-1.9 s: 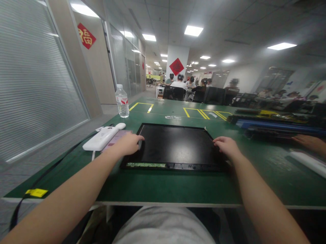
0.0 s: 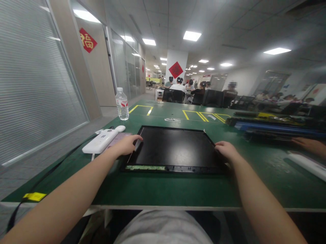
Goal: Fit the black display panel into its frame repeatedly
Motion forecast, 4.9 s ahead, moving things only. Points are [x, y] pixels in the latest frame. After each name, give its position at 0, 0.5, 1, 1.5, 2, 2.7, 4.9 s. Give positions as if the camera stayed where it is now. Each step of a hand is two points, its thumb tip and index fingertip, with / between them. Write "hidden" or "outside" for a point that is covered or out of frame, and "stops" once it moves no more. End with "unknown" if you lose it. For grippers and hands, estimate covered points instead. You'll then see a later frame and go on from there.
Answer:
left hand: [130, 147]/[142, 141] [137, 143]/[142, 133] [139, 137]/[141, 128] [143, 136]/[143, 130] [142, 139]/[142, 133] [142, 135]/[143, 130] [152, 153]/[153, 145]

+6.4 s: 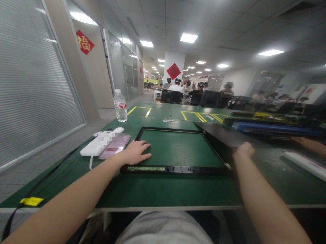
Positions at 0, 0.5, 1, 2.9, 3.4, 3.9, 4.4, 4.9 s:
black display panel: [230, 136] [229, 136] [226, 137] [186, 136] [165, 135] [168, 138] [169, 139] [170, 140]
left hand: [150, 155]/[150, 146] [151, 155]/[150, 146] [151, 155]/[151, 146] [139, 130]/[144, 130] [131, 125]/[134, 119] unknown
right hand: [241, 143]/[244, 140] [239, 144]/[242, 141] [235, 144]/[239, 139] [231, 133]/[231, 129] [211, 143]/[207, 143] [213, 142]/[210, 141] [215, 142]/[212, 141] [215, 142]/[213, 142]

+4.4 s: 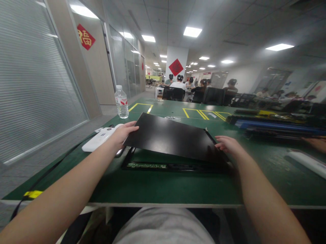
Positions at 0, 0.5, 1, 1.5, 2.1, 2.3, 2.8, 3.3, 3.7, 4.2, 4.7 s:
left hand: [140, 129]/[142, 122] [142, 131]/[142, 125] [142, 132]/[143, 125] [144, 133]/[145, 126] [145, 129]/[144, 127] [143, 131]/[143, 128] [144, 134]/[144, 130] [146, 135]/[145, 132] stops

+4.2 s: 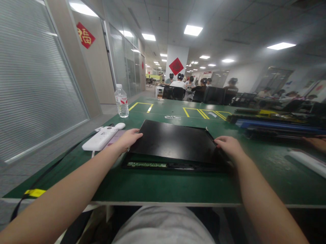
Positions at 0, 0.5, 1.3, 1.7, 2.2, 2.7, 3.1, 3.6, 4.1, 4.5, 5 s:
left hand: [146, 135]/[144, 132] [145, 135]/[144, 132] [144, 135]/[143, 133] [144, 135]/[143, 132] [144, 138]/[142, 136] [143, 141]/[142, 141] [142, 140]/[141, 141] [142, 140]/[140, 141] [145, 145]/[145, 139] [146, 160]/[152, 147] [140, 161]/[153, 145]
right hand: [216, 142]/[214, 143] [216, 141]/[214, 143] [215, 141]/[214, 143] [216, 141]/[214, 143] [217, 141]/[214, 142] [218, 142]/[215, 141] [219, 142]/[215, 141] [218, 142]/[214, 141] [219, 143]/[214, 142] [211, 145]/[206, 141] [210, 145]/[205, 143]

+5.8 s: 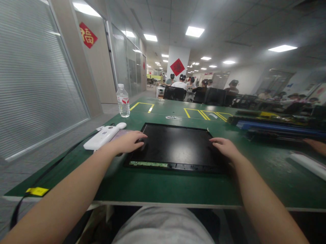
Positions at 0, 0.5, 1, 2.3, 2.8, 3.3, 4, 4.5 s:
left hand: [144, 144]/[148, 139] [135, 145]/[147, 140] [134, 144]/[143, 143] [139, 139]/[146, 128] [142, 134]/[141, 127] [146, 139]/[146, 132] [147, 142]/[146, 136] [145, 141]/[145, 138]
right hand: [214, 145]/[209, 142] [217, 149]/[213, 146] [217, 151]/[213, 146] stops

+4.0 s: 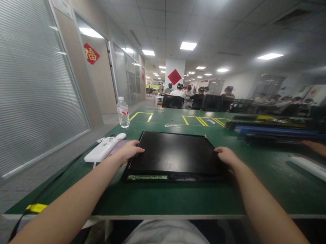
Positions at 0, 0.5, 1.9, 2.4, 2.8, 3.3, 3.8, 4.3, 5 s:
black display panel: [175, 152] [176, 153] [183, 139] [209, 138] [227, 137] [232, 140] [231, 140] [228, 140] [225, 140]
left hand: [147, 151]/[146, 146] [145, 151]/[145, 147] [140, 133]/[142, 130] [150, 146]/[149, 138] [153, 159]/[152, 148] [152, 161]/[153, 151] stops
right hand: [219, 157]/[212, 152] [220, 157]/[212, 152] [223, 139]/[222, 138] unknown

